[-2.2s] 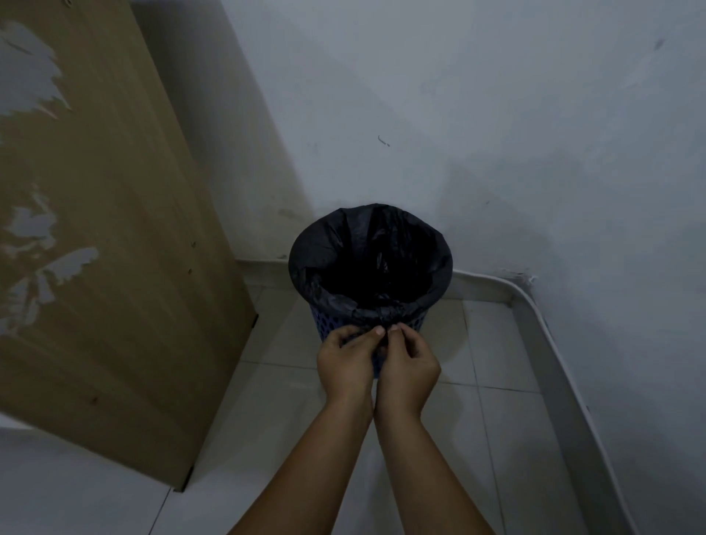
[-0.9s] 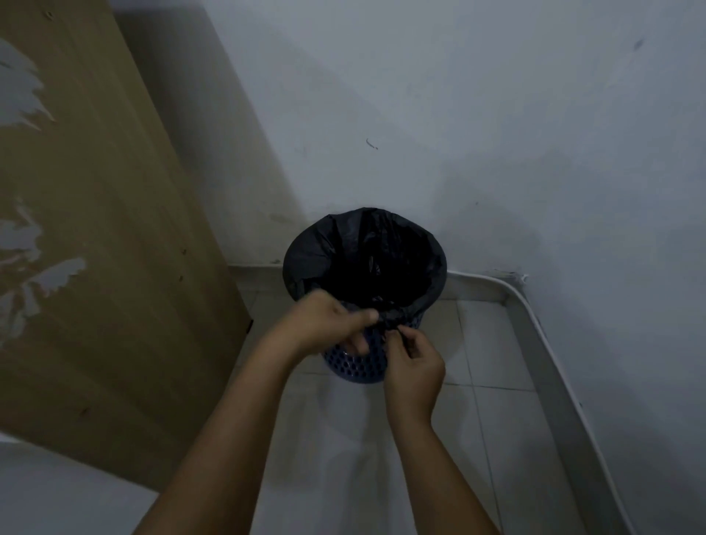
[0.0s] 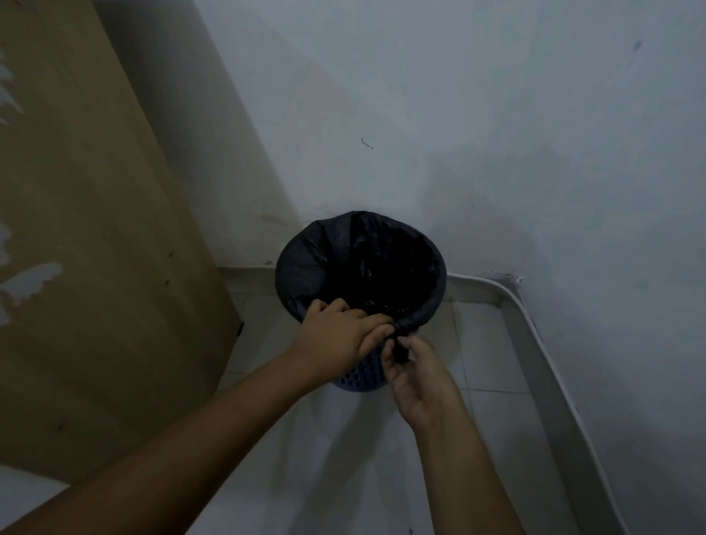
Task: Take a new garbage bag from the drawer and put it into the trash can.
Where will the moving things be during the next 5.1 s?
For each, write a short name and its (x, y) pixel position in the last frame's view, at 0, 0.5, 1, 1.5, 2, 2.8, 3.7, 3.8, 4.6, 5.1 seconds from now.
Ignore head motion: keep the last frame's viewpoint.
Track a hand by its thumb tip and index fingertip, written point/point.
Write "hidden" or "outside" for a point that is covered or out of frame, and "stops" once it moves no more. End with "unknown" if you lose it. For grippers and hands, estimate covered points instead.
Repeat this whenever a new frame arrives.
black garbage bag: (361, 271) (362, 271) (361, 271) (362, 271) (361, 272) (360, 272) (361, 272) (360, 272) (365, 277) (372, 283)
blue perforated trash can: (361, 299) (362, 299) (360, 299) (360, 299) (361, 300) (359, 299) (360, 300) (360, 300) (363, 297) (369, 286)
left hand: (387, 327)/(388, 320) (388, 328)/(389, 319) (388, 328)/(393, 315) (388, 324)/(393, 314) (383, 323)/(383, 315) (375, 323)/(378, 325) (375, 323)/(381, 322) (376, 322)/(381, 324) (326, 309)/(314, 315) (353, 315)/(345, 295)
right hand: (393, 339)/(393, 332) (396, 342)/(402, 334) (392, 338)/(387, 338) (395, 340)/(387, 336) (393, 340)/(389, 351) (386, 341)/(390, 337) (395, 332)/(380, 335) (395, 318)/(379, 330) (394, 330)/(387, 349) (406, 342)/(398, 351)

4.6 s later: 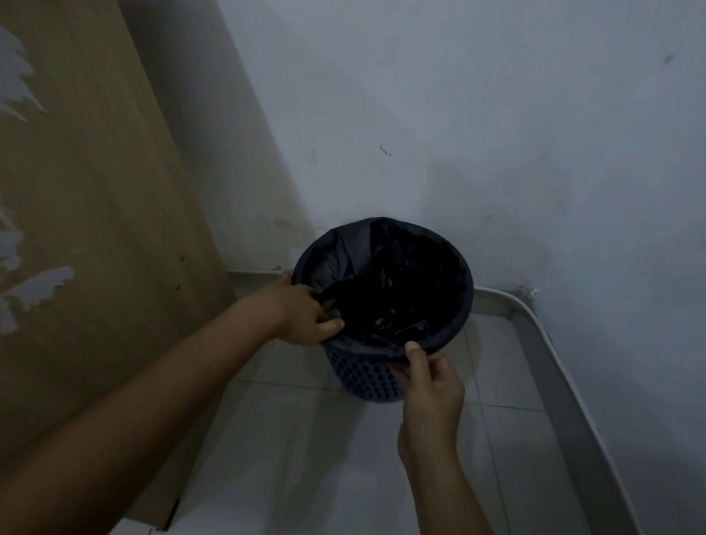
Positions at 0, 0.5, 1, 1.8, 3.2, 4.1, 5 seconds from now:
black garbage bag: (383, 288) (389, 293) (391, 296) (382, 291) (388, 323) (383, 315) (387, 311)
blue perforated trash can: (382, 309) (388, 297) (389, 297) (382, 296) (389, 325) (387, 316) (387, 310)
left hand: (342, 320)/(327, 325) (368, 327)/(359, 305) (372, 341)/(373, 319) (417, 293)/(413, 289) (440, 381)/(422, 359) (422, 345)/(417, 321) (388, 327)/(398, 299)
right hand: (414, 345)/(407, 364) (426, 357)/(418, 366) (430, 358)/(423, 370) (424, 360)/(419, 355) (426, 404)/(435, 381) (427, 392)/(426, 381) (446, 374)/(439, 366)

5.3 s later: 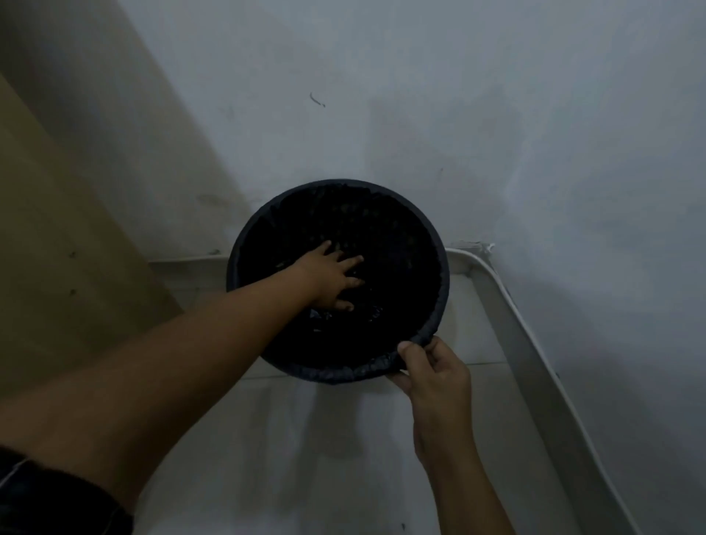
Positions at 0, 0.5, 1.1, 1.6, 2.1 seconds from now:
black garbage bag: (340, 281) (339, 265) (342, 265) (335, 255) (334, 253)
left hand: (350, 306)/(361, 276) (334, 273)/(323, 270) (299, 285)/(286, 276) (249, 279)/(257, 296) (251, 281)/(264, 292)
right hand: (403, 346)/(395, 339) (401, 316)/(395, 328) (396, 319)/(388, 325) (384, 295)/(383, 296) (384, 295)/(379, 300)

